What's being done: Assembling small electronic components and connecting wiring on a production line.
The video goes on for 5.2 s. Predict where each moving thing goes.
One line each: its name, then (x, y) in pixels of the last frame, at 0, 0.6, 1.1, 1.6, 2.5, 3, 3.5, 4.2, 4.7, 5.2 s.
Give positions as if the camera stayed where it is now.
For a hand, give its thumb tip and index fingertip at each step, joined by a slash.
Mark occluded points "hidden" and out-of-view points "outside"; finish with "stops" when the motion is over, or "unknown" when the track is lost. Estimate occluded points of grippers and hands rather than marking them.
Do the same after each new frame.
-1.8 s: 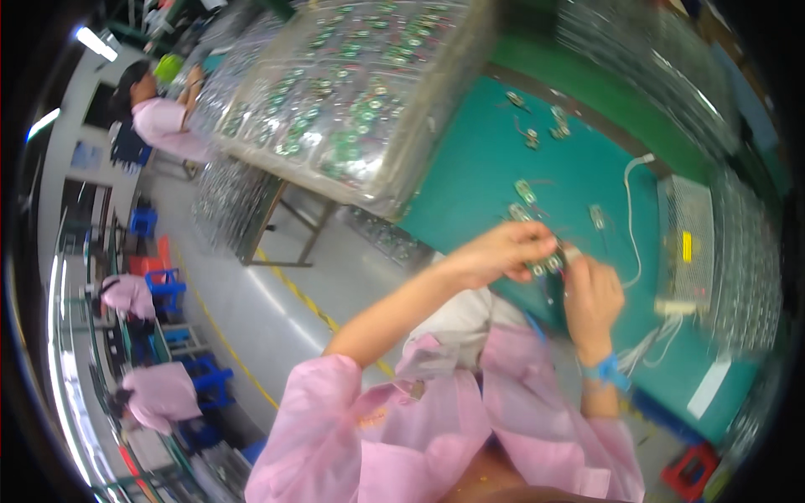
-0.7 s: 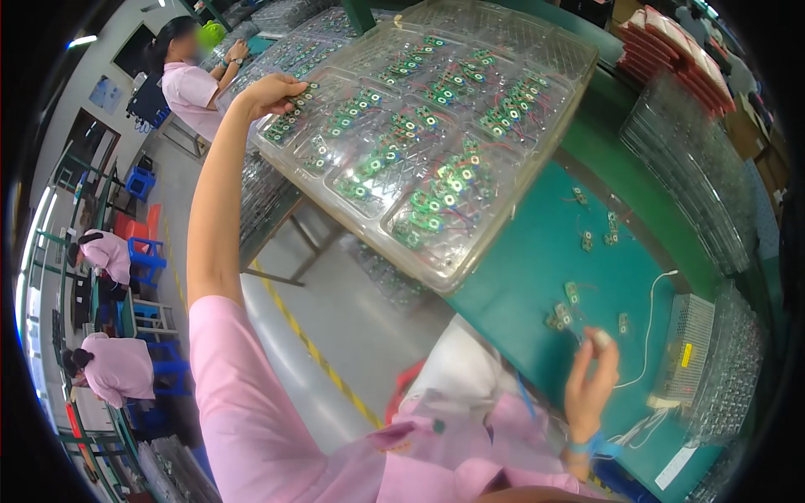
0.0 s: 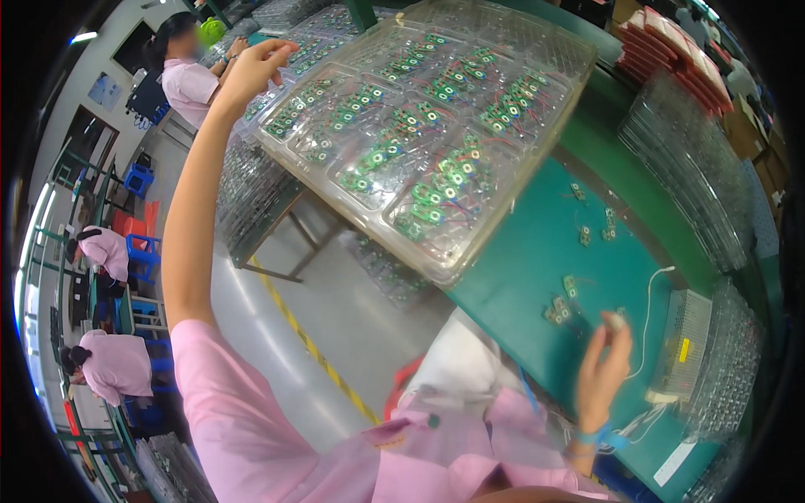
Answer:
pair of green circuit boards with wires: (557, 311) (557, 311) (543, 311) (552, 334) (550, 323) (346, 46) (360, 57) stops
small green circuit board with wires: (570, 287) (570, 287) (570, 287) (570, 287) (549, 305) (350, 41) (365, 55) stops
left hand: (292, 55)/(298, 54) (504, 314)/(517, 300) (547, 315)/(543, 304) (559, 314)/(554, 323) (568, 310)/(562, 313) (360, 45)/(362, 50) (353, 51)/(345, 55) (347, 56)/(343, 58) (350, 53)/(334, 61) (341, 47)/(340, 39)
right hand: (600, 332)/(604, 317) (571, 324)/(584, 310) (574, 320)/(589, 314) (568, 333)/(574, 324) (572, 322)/(575, 313) (589, 319)/(579, 318) (578, 323)/(573, 323) (574, 323)/(570, 320) stops

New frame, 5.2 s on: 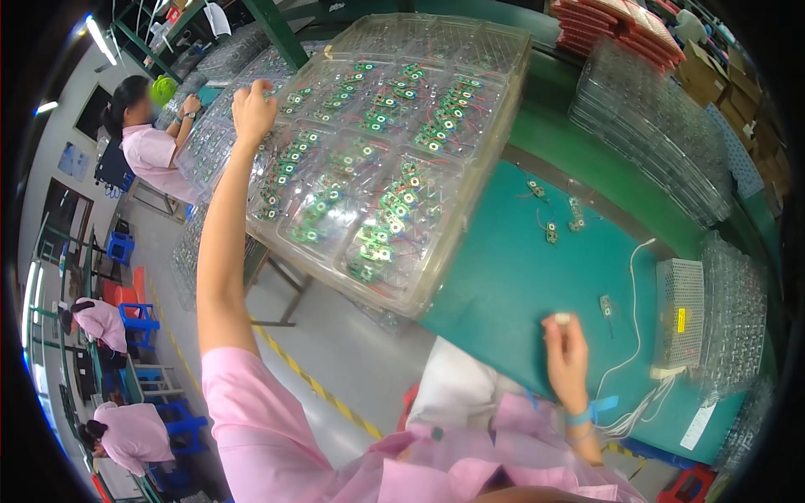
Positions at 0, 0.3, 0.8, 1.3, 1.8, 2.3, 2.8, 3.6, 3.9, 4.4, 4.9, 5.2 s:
small green circuit board with wires: (606, 306) (606, 306) (606, 306) (603, 300) (519, 341) (286, 76) (307, 85) hidden hidden hidden hidden hidden
white cable: (635, 314) (635, 314) (635, 314) (635, 314) (635, 314) (635, 314) (635, 314) (635, 314) (622, 307) (581, 334) (503, 379) (530, 394)
left hand: (276, 94)/(274, 86) (292, 100)/(293, 92) (290, 97)/(297, 90) (503, 369)/(518, 364) (512, 330)/(510, 326) (276, 70)/(279, 81) (296, 83)/(294, 77) (554, 247)/(567, 210) (559, 228)/(558, 195) (584, 283)/(574, 256) (470, 327)/(489, 354) (463, 351)/(471, 375)
right hand: (552, 327)/(548, 327) (553, 327)/(549, 325) (574, 326)/(576, 314) (604, 308)/(616, 301) (549, 356)/(552, 340) (565, 328)/(565, 320) (564, 331)/(562, 325) (560, 340)/(567, 326) (631, 317)/(643, 309) (589, 357)/(597, 350) (516, 400)/(522, 394) (558, 251)/(555, 233)

